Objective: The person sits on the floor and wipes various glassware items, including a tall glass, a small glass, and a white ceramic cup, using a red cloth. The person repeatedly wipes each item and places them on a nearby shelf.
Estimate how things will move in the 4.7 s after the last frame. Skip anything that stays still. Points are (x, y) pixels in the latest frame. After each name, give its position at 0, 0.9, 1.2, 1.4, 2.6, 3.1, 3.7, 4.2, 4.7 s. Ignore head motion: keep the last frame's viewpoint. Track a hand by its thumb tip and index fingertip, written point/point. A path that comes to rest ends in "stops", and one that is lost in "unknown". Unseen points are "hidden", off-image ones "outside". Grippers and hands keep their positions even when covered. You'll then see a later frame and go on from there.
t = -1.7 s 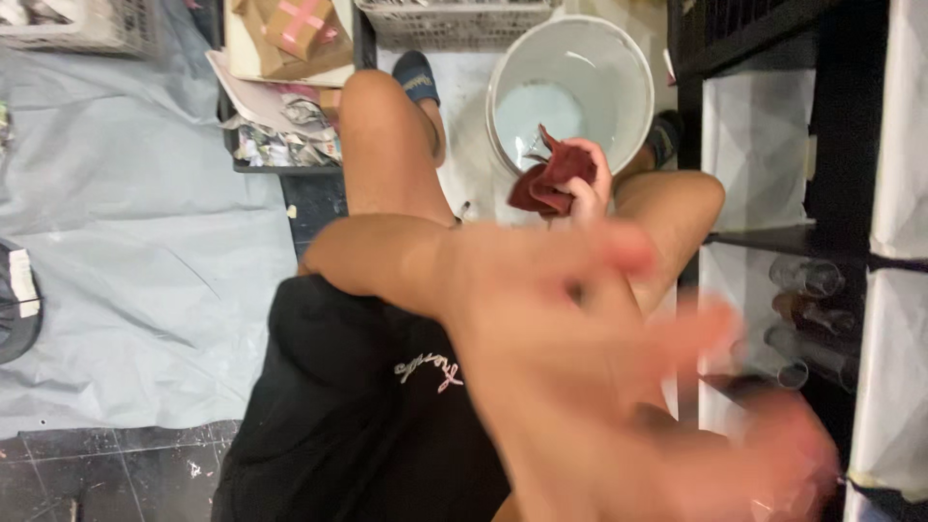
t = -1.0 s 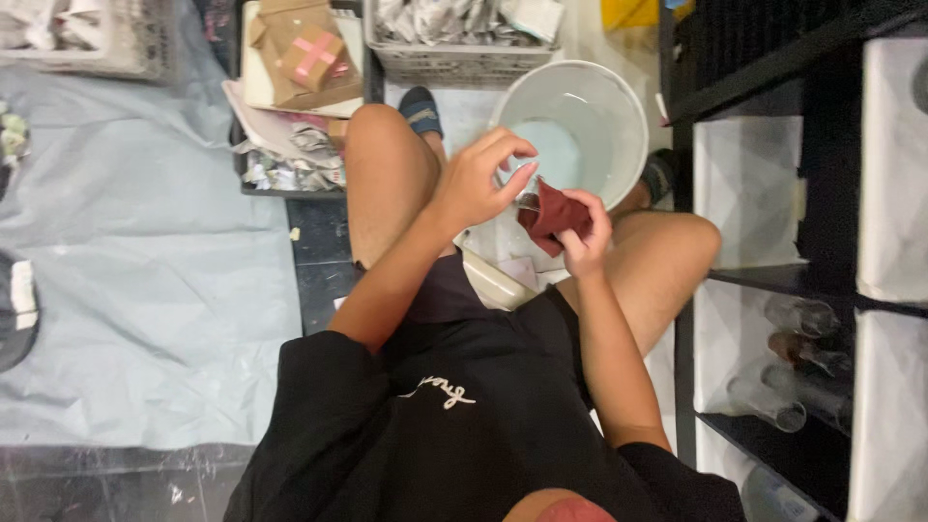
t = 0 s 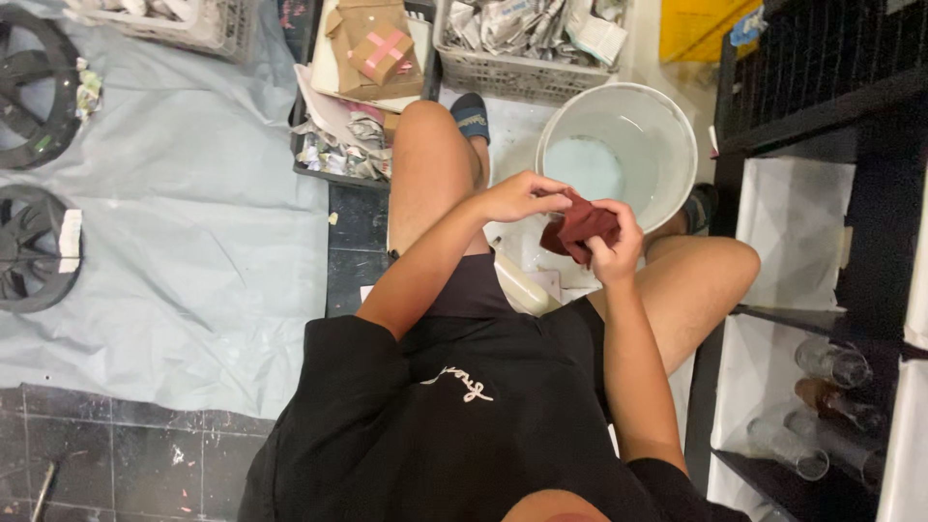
left hand: (564, 204)/(576, 197) (571, 206)/(586, 191) (571, 209)/(582, 188) (574, 187)/(573, 205) (575, 207)/(584, 205) (574, 192)/(575, 198) (569, 218)/(554, 213) (578, 197)/(560, 213) (582, 215)/(568, 202)

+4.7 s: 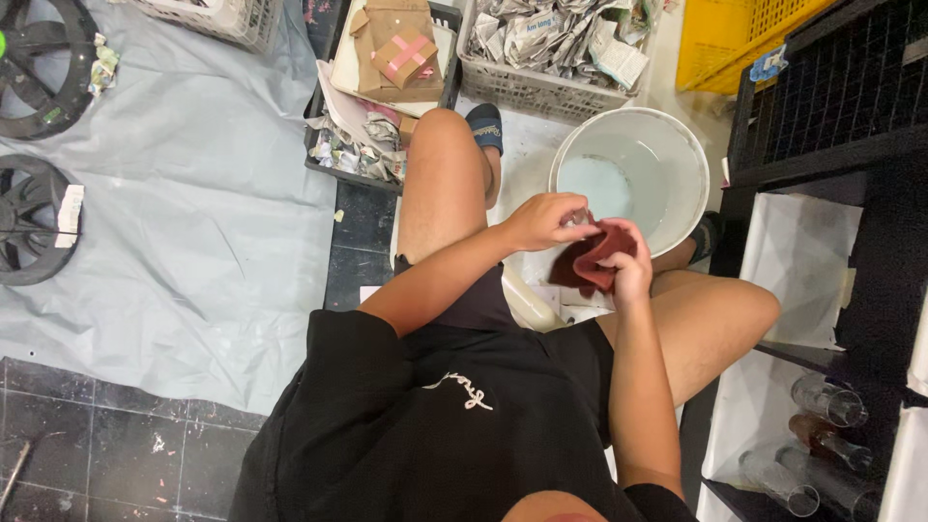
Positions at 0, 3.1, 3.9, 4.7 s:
red cloth: (593, 260) (744, 447) (728, 499) (688, 442)
small clear glass: (577, 222) outside outside outside
left hand: (593, 232)/(579, 219) outside outside outside
right hand: (609, 263)/(610, 223) (734, 447)/(770, 434) (713, 502)/(763, 505) (681, 451)/(723, 463)

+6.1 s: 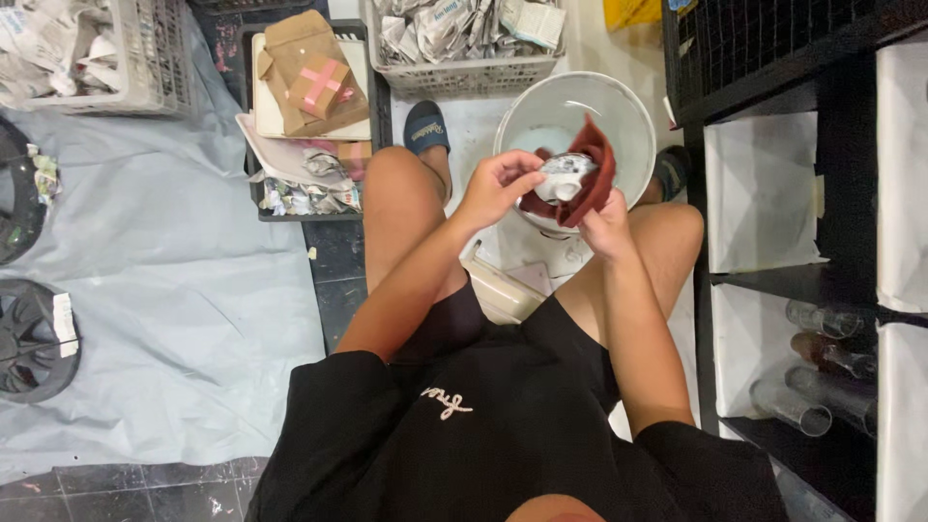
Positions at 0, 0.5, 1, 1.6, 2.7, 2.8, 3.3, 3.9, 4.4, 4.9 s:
red cloth: (587, 174) (583, 172) (555, 170) (537, 181) (554, 185) (553, 185) (542, 196) (548, 203) stops
white patterned mug: (563, 177) (561, 164) (531, 159) (523, 188) (547, 177) (547, 177) (537, 192) stops
left hand: (537, 178)/(540, 167) (545, 175)/(554, 150) (522, 180)/(536, 173) (519, 164)/(556, 167) (558, 187)/(552, 154) (557, 188)/(555, 155) (534, 169)/(566, 166) (521, 163)/(556, 163) (541, 182)/(562, 160) (536, 174)/(562, 177)
right hand: (571, 197)/(570, 187) (570, 198)/(590, 190) (539, 198)/(557, 161) (522, 208)/(527, 192) (537, 202)/(560, 153) (538, 205)/(559, 154) (537, 203)/(541, 177) (538, 210)/(545, 195) (541, 216)/(547, 201) (540, 207)/(550, 200)

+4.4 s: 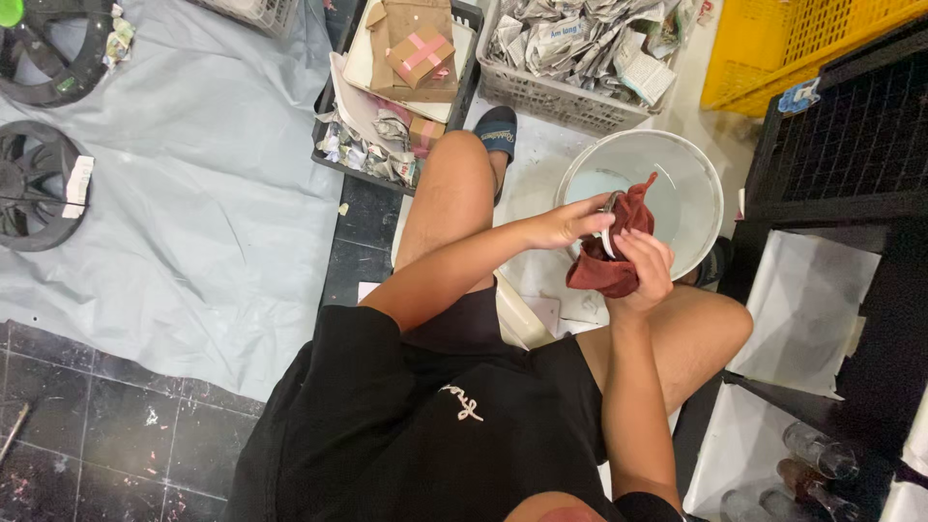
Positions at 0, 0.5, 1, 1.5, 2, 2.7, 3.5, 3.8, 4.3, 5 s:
left hand: (613, 217)/(635, 202) (607, 208)/(627, 218) (613, 229)/(632, 192) (619, 223)/(643, 190) (618, 253)/(639, 186) (617, 249)/(645, 188) (615, 242)/(632, 220) (613, 243)/(634, 206) (605, 234)/(625, 202) (593, 213)/(620, 203)
right hand: (605, 250)/(619, 238) (607, 241)/(622, 238) (607, 245)/(620, 242) (612, 246)/(627, 243) (612, 246)/(630, 237) (614, 240)/(632, 246) (596, 245)/(621, 229) (608, 249)/(643, 250) (595, 238)/(617, 213) (603, 232)/(609, 232)

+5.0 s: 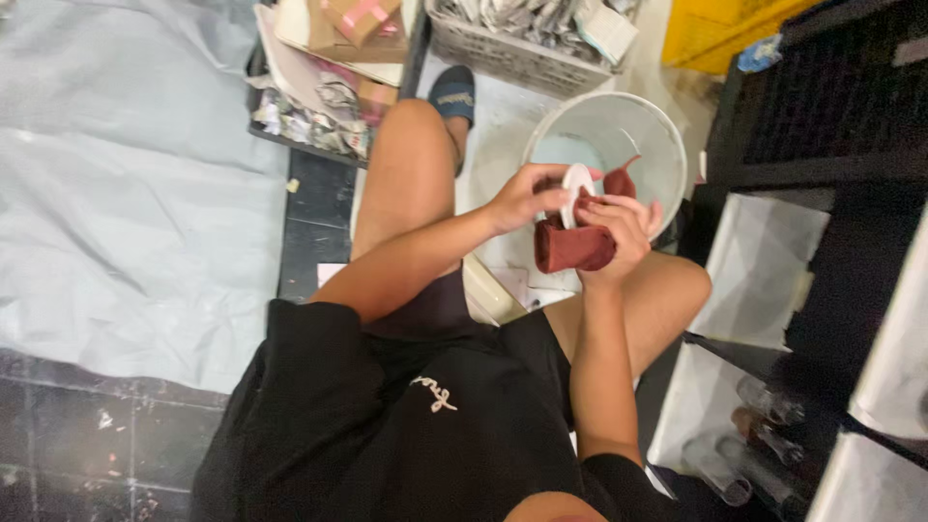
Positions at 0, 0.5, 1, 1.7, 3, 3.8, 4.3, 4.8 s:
red cloth: (580, 239) (569, 247) (581, 240) (580, 242) (579, 230) (592, 221) (619, 227) (698, 339)
white patterned mug: (571, 196) (577, 212) (586, 196) (593, 199) (576, 193) (586, 178) (585, 210) (662, 291)
left hand: (566, 193)/(594, 181) (585, 214)/(602, 203) (580, 206)/(607, 182) (587, 201)/(615, 189) (570, 186)/(587, 190) (565, 177)/(561, 190) (582, 221)/(575, 222) (670, 310)/(652, 298)
right hand: (577, 213)/(582, 213) (573, 228)/(590, 208) (584, 221)/(592, 219) (576, 223)/(590, 226) (570, 222)/(580, 221) (595, 214)/(618, 212) (599, 235)/(616, 211) (685, 337)/(717, 343)

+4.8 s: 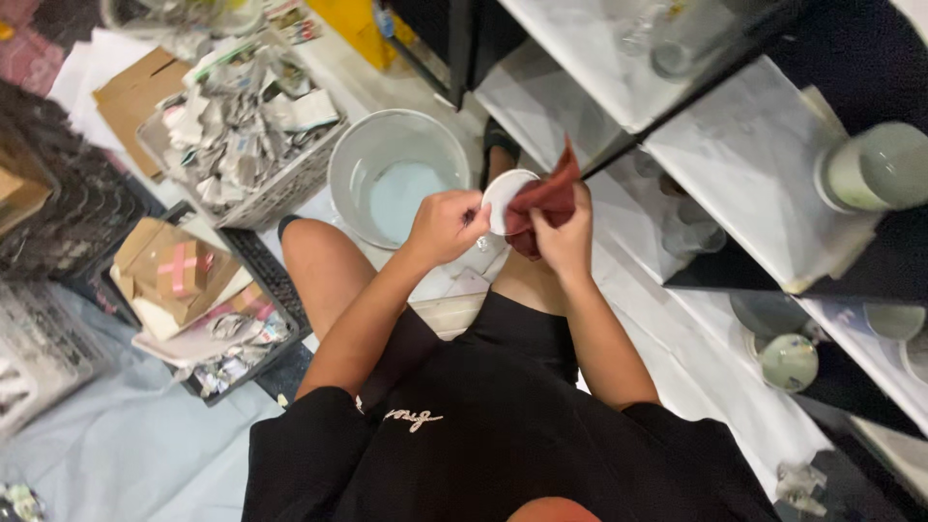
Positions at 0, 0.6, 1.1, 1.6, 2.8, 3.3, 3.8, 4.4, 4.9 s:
red cloth: (545, 200) (604, 254) (675, 290) (731, 348) (532, 246) (445, 156) (437, 149) (420, 155) (338, 245)
white patterned mug: (509, 200) (567, 31) (580, 24) (580, 24) (580, 24) (580, 24) (580, 24) hidden hidden
pale ceramic cup: (876, 168) (876, 168) (876, 168) (877, 214) (429, 182) (375, 187) (367, 195) (357, 205) (358, 199)
left hand: (485, 210)/(471, 216) (556, 31)/(545, 68) (629, 182)/(606, 177) (892, 253)/outside (450, 216)/(395, 164) (389, 209)/(350, 164) unknown
right hand: (537, 208)/(556, 189) (605, 263)/(589, 233) (684, 304)/(655, 261) (735, 358)/(711, 322) (538, 240)/(521, 220) (447, 151)/(431, 148) (443, 142)/(424, 136) (433, 165)/(422, 145) (369, 242)/(358, 220)

